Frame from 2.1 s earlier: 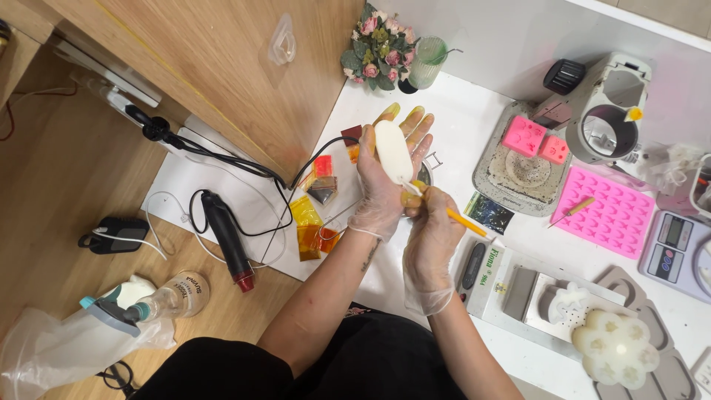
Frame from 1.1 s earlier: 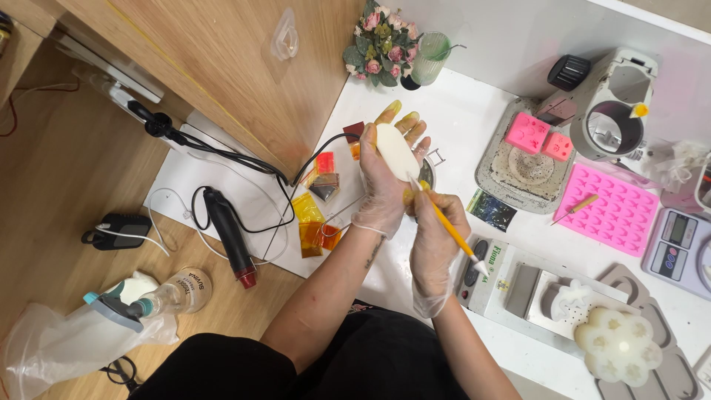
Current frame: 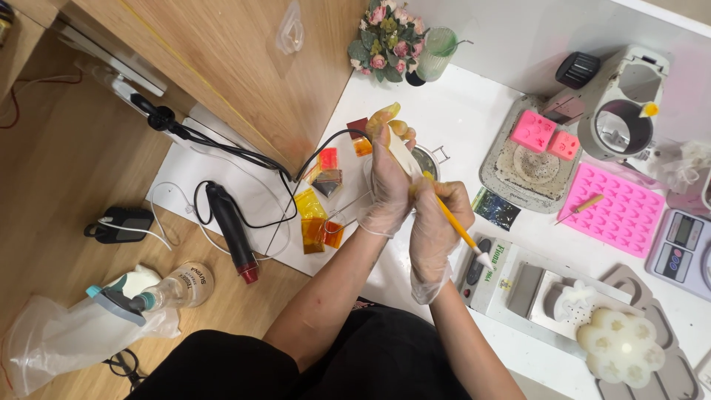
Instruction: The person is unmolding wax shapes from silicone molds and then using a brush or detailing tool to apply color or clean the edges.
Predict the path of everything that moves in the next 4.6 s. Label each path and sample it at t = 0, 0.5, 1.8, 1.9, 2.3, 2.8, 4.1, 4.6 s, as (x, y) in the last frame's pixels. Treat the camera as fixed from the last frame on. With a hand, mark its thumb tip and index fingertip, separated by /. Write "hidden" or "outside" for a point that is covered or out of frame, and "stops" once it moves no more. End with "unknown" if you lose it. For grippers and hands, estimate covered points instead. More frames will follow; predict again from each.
white oval wax tablet: (403, 153) (404, 156) (407, 167) (406, 167) (409, 165) (409, 167) (414, 165) (396, 156)
orange sculpting tool with white tips: (454, 222) (459, 219) (459, 174) (460, 180) (458, 179) (477, 164) (473, 176) (470, 183)
left hand: (376, 126)/(386, 117) (377, 126)/(387, 114) (373, 118)/(428, 125) (372, 117)/(428, 125) (375, 116)/(429, 123) (379, 114)/(434, 123) (420, 120)/(428, 106) (394, 120)/(405, 110)
right hand: (419, 185)/(422, 193) (423, 185)/(425, 195) (429, 169)/(429, 170) (429, 178)/(430, 180) (425, 176)/(426, 178) (446, 151)/(445, 152) (443, 172)/(441, 172) (445, 186)/(446, 179)

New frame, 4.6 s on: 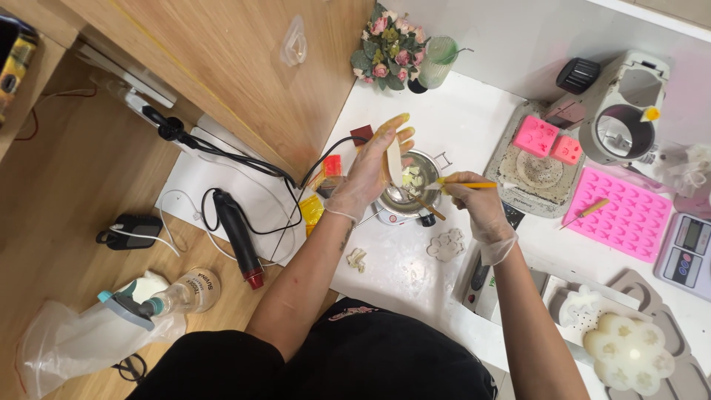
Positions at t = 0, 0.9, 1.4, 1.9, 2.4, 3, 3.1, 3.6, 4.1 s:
white oval wax tablet: (394, 160) (388, 173) hidden hidden hidden hidden hidden hidden hidden
orange sculpting tool with white tips: (469, 186) (488, 188) (482, 194) (500, 187) (486, 189) (483, 196) (476, 197) (484, 200) (476, 198)
left hand: (392, 125)/(403, 115) (395, 137)/(401, 127) (413, 148)/(415, 135) (413, 150)/(416, 136) (419, 155)/(421, 138) (418, 156)/(422, 138) (421, 157)/(424, 139) stops
right hand: (444, 189)/(445, 182) (461, 189)/(464, 181) (457, 195)/(460, 188) (471, 186)/(471, 183) (463, 185)/(464, 185) (460, 193)/(463, 185) (454, 198)/(456, 189) (463, 200)/(468, 196) (455, 198)/(460, 193)

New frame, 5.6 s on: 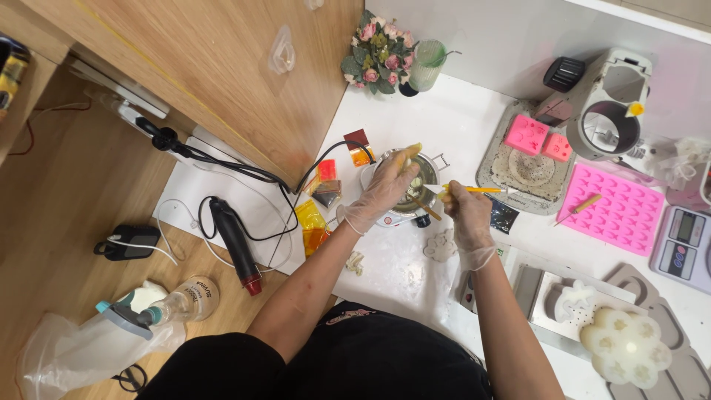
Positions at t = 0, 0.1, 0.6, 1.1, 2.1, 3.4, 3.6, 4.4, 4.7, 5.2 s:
white oval wax tablet: hidden hidden hidden hidden (406, 175) (424, 171) (426, 164) (414, 177) (428, 172) (422, 172)
orange sculpting tool with white tips: (472, 190) (470, 189) (486, 193) (472, 197) (514, 186) (464, 196) (474, 198) (438, 213) (461, 206) (460, 201)
left hand: (417, 165)/(420, 146) (418, 165)/(421, 147) (420, 168)/(422, 150) (422, 166)/(425, 149) (391, 132)/(426, 129) (386, 124)/(421, 142) (390, 131)/(428, 126) (369, 132)/(401, 123) (416, 152)/(409, 133) (372, 138)/(412, 139)
right hand: (454, 181)/(455, 189) (451, 181)/(451, 189) (467, 186)/(467, 191) (450, 194)/(453, 190) (486, 178)/(485, 176) (434, 187)/(434, 180) (438, 180)/(433, 177) (424, 192)/(428, 192) (437, 188)/(436, 185) (435, 186)/(430, 178)

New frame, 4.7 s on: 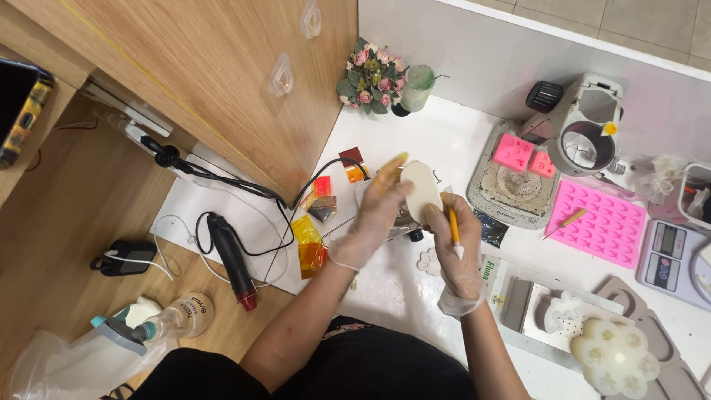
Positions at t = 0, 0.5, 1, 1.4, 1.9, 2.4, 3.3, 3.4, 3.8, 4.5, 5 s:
white oval wax tablet: (421, 190) (415, 190) (407, 191) (403, 198) (375, 203) (389, 199) outside outside outside outside outside
orange sculpting tool with white tips: (453, 223) (453, 218) (424, 221) (428, 237) (467, 191) (449, 214) outside outside outside outside outside
left hand: (410, 172)/(403, 153) (367, 158)/(406, 159) (380, 168)/(415, 164) (372, 165)/(410, 160) (356, 169)/(390, 170) (381, 191)/(379, 173) (395, 199)/(390, 216) (381, 199)/(383, 214) (444, 244)/(459, 238) (489, 266)/(492, 255) (498, 266)/(509, 259)
right hand: (430, 206)/(430, 203) (428, 204)/(424, 196) (408, 199)/(423, 170) (413, 208)/(414, 185) (440, 170)/(433, 183) (418, 193)/(407, 195) outside outside outside/(705, 319) outside outside

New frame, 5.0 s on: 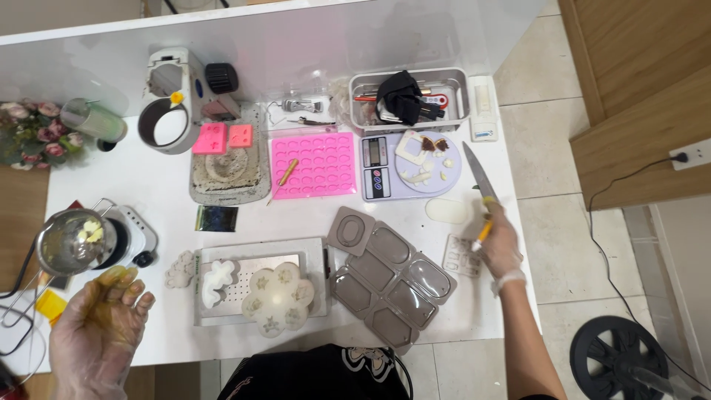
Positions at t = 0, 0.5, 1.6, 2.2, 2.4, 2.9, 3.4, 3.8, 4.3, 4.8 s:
orange sculpting tool with white tips: (485, 230) (443, 228) stops
translucent flower-shaped silicone mold: (278, 299) (278, 299) (247, 305) (205, 244) (219, 237) (220, 260) (198, 232) (210, 234) (201, 257) (175, 234)
left hand: (86, 286)/(111, 271) (88, 296)/(107, 286) (189, 293)/(215, 247) (175, 222)/(196, 224) (180, 215)/(206, 219) (185, 239)/(220, 231) (171, 213)/(198, 211) (184, 207)/(214, 201) (140, 243)/(200, 230) (160, 226)/(174, 217)
right hand: (484, 236)/(483, 202) (488, 256)/(489, 221) (286, 283)/(297, 285) (221, 238)/(235, 233) (238, 224)/(246, 231) (224, 243)/(237, 237) (201, 224)/(231, 205) (214, 218)/(223, 222) (197, 228)/(222, 210) (184, 251)/(209, 227)

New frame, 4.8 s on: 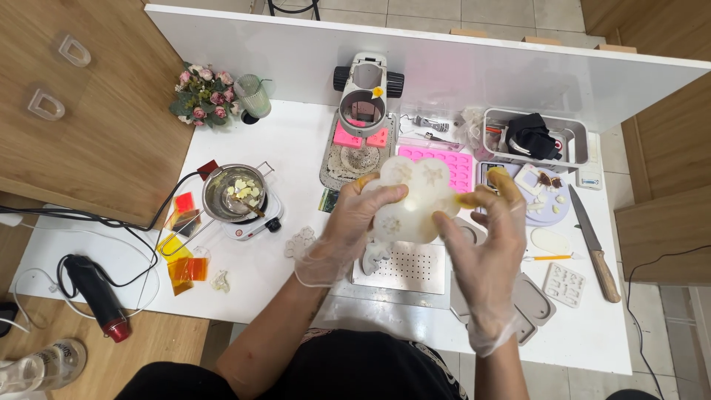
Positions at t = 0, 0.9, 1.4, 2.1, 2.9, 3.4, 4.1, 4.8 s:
translucent flower-shaped silicone mold: (410, 200) (422, 214) (405, 200) (403, 216) (408, 223) (406, 224) (399, 219) (393, 214)
left hand: (404, 190)/(399, 186) (418, 201)/(414, 203) (396, 190)/(393, 190) (395, 202)/(394, 201) (400, 212)/(398, 213) (400, 205)/(400, 209) (394, 205)/(399, 209) (387, 202)/(387, 206)
right hand: (429, 214)/(456, 198) (419, 228)/(440, 187) (416, 215)/(438, 203) (415, 227)/(426, 226) (435, 225)/(441, 231) (432, 225)/(437, 231) (423, 234)/(419, 214) (385, 234)/(411, 212)

